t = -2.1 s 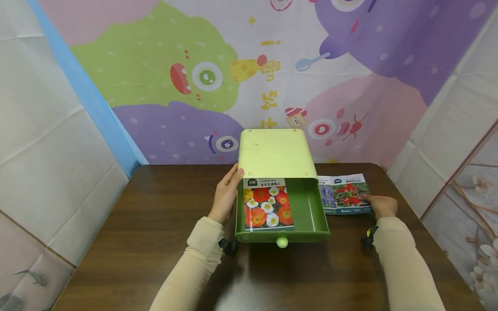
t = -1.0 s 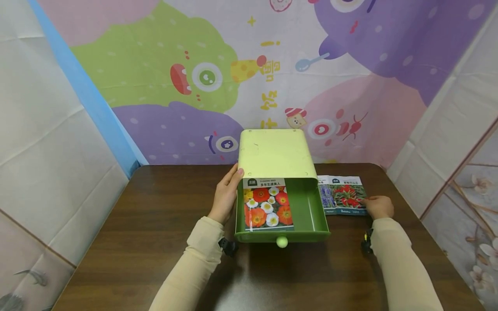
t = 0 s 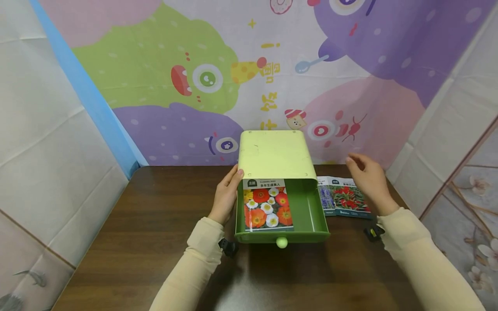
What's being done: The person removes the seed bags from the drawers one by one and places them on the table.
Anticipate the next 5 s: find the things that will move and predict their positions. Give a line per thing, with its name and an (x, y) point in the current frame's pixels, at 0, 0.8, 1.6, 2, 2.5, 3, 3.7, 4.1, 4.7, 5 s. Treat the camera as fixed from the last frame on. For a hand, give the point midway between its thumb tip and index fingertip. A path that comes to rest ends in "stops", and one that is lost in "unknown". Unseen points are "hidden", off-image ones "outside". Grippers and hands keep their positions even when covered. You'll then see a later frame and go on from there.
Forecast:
right hand: (340, 156) (284, 197) (274, 206) (273, 205) (269, 202) (272, 191) (281, 188) (273, 200) (278, 199) (280, 195)

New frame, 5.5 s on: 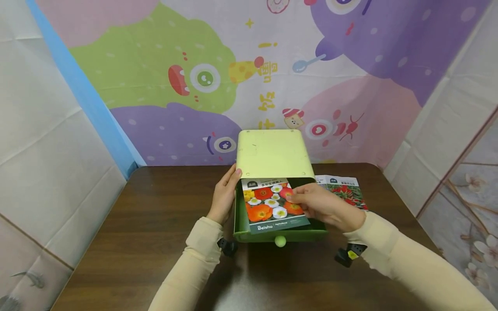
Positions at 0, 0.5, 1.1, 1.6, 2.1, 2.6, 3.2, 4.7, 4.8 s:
poppy flower seed packet: (273, 205) (281, 215) (316, 176) (349, 157) (365, 168) (374, 184) (373, 192) (369, 196) (369, 196)
right hand: (280, 198) (287, 203) (323, 169) (355, 155) (371, 169) (378, 182) (377, 189) (375, 201) (375, 202)

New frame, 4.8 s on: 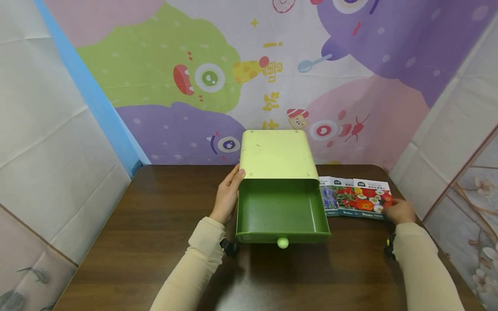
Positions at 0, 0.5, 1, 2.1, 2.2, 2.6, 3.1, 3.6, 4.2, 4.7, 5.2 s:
right hand: (380, 204) (378, 208) (375, 200) (335, 177) (331, 182) (313, 214) (291, 243) (280, 247) (274, 243) (275, 233) (274, 226)

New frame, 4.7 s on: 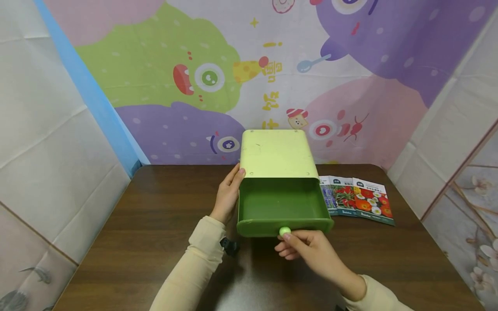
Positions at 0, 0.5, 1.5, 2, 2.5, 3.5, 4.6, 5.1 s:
green drawer with knob: (284, 209) (284, 205) (281, 194) (280, 187) stops
right hand: (275, 233) (274, 225) (273, 202) (271, 192) (271, 189) (279, 196) (271, 205) (271, 204)

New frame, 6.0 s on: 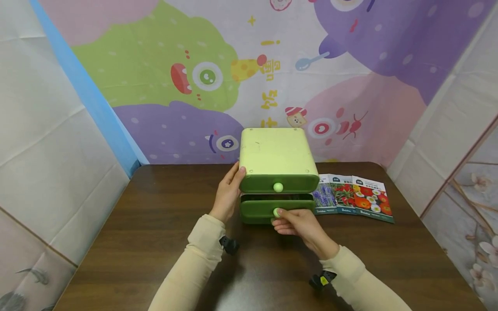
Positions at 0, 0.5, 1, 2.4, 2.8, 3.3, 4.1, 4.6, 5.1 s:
green drawer with knob: (277, 206) (279, 214) (281, 222) (281, 231) stops
right hand: (272, 211) (274, 223) (275, 235) (275, 253) (278, 257) (293, 239) (273, 214) (268, 218) (268, 219)

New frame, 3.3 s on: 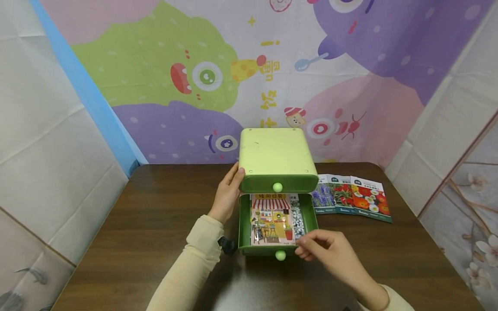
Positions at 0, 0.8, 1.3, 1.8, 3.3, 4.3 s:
right hand: (293, 238) (273, 214) (267, 217) (268, 218) (275, 202) (278, 217)

